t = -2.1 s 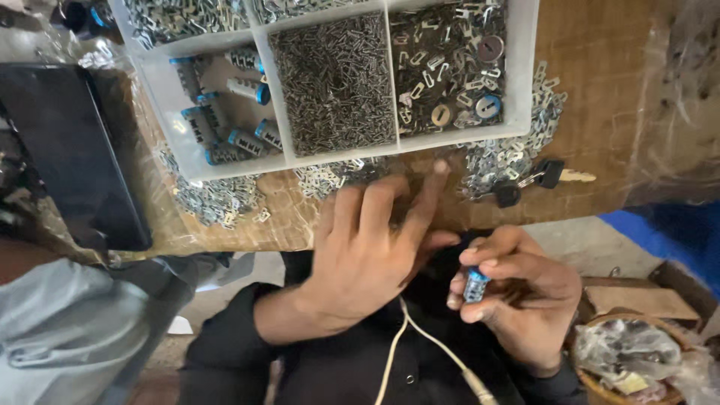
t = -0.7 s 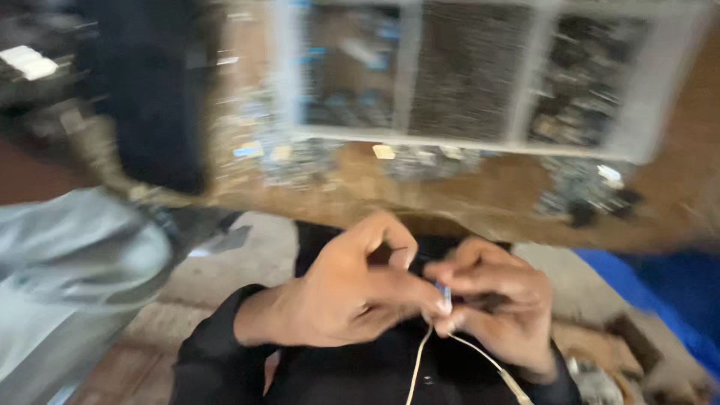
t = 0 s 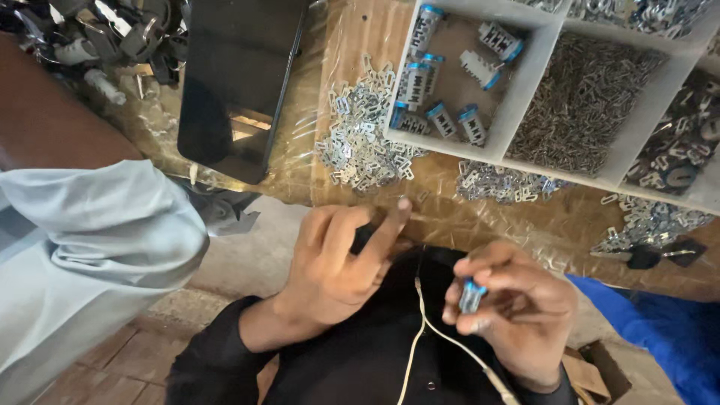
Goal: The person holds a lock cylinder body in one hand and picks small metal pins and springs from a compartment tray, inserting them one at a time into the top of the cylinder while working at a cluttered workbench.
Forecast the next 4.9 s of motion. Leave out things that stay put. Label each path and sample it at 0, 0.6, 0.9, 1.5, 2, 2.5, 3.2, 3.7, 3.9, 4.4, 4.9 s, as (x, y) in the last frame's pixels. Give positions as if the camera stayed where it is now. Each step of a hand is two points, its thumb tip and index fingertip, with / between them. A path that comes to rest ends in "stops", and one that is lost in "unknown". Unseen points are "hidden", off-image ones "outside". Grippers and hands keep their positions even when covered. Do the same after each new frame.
grey lock cylinder with blue cap: (471, 297) (489, 294) (506, 298) (469, 302) (532, 314) (529, 321) (551, 322) (514, 295) (478, 340) (655, 331) (459, 271)
pair of black-headed keys on a ring: (664, 254) (664, 254) (664, 254) (664, 254) (664, 254) (664, 254) (664, 254) (664, 254) (664, 254) (653, 271) (420, 281)
left hand: (382, 251)/(399, 208) (434, 273)/(446, 272) (512, 310)/(529, 303) (377, 248)/(408, 225) (534, 324)/(557, 323) (520, 290)/(559, 277) (482, 283)/(518, 269) (481, 307)/(525, 311) (481, 350)/(505, 331) (600, 298)/(643, 279) (437, 295)/(440, 274)
right hand: (465, 319)/(481, 279) (478, 315)/(503, 278) (480, 319)/(505, 287) (462, 318)/(478, 282) (511, 331)/(530, 301) (519, 343)/(537, 303) (535, 343)/(569, 310) (490, 317)/(511, 282) (476, 341)/(485, 315) (656, 346)/(661, 327) (473, 279)/(474, 255)

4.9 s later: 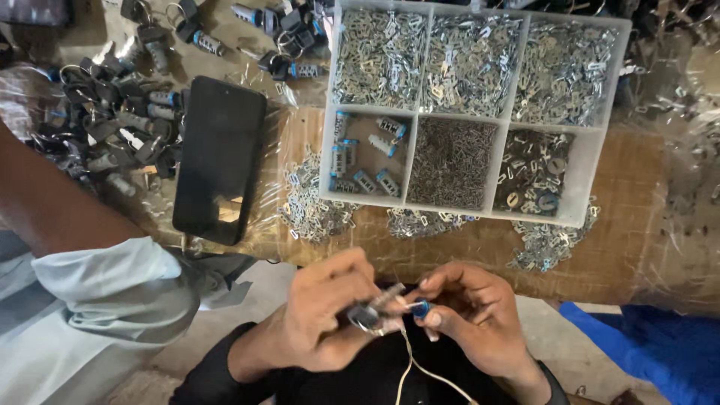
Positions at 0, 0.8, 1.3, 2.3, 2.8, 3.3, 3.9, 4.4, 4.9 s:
pale lock cylinder with blue cap: (381, 145) (450, 157) (502, 166) (511, 186) (512, 189) (511, 194) (507, 191) (508, 187) (529, 193)
left hand: (389, 326)/(386, 305) (377, 185)/(409, 135) (471, 202)/(479, 179) (470, 185)/(467, 156) (494, 188)/(469, 175) (488, 194)/(460, 196) (482, 186)/(458, 183) (484, 181)/(461, 190) (497, 201)/(487, 175)
right hand: (431, 314)/(430, 293) (513, 269)/(592, 173) (514, 169)/(511, 152) (505, 208)/(523, 169) (503, 207)/(519, 182) (505, 206)/(518, 184) (504, 207)/(515, 186) (506, 200)/(520, 171) (525, 201)/(548, 174)

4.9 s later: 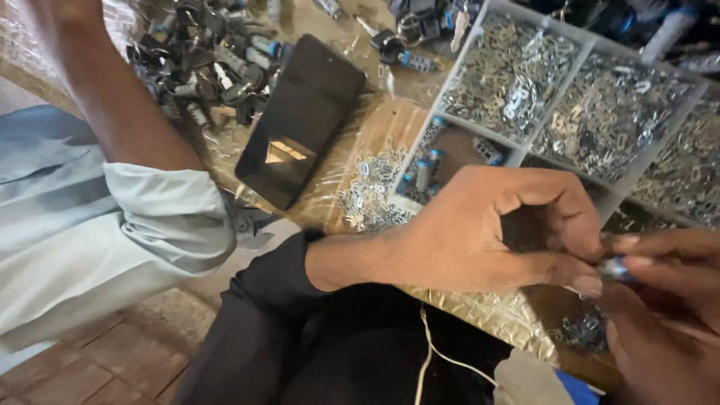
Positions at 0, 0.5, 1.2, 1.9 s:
pale lock cylinder with blue cap: (610, 268) (622, 244) (609, 255) (591, 263)
left hand: (591, 279)/(592, 248) (584, 230)/(605, 222) (586, 258)/(592, 242) (573, 253)/(583, 236)
right hand: (598, 273)/(641, 256) (603, 260)/(657, 232) (585, 268)/(621, 244) (578, 266)/(606, 253)

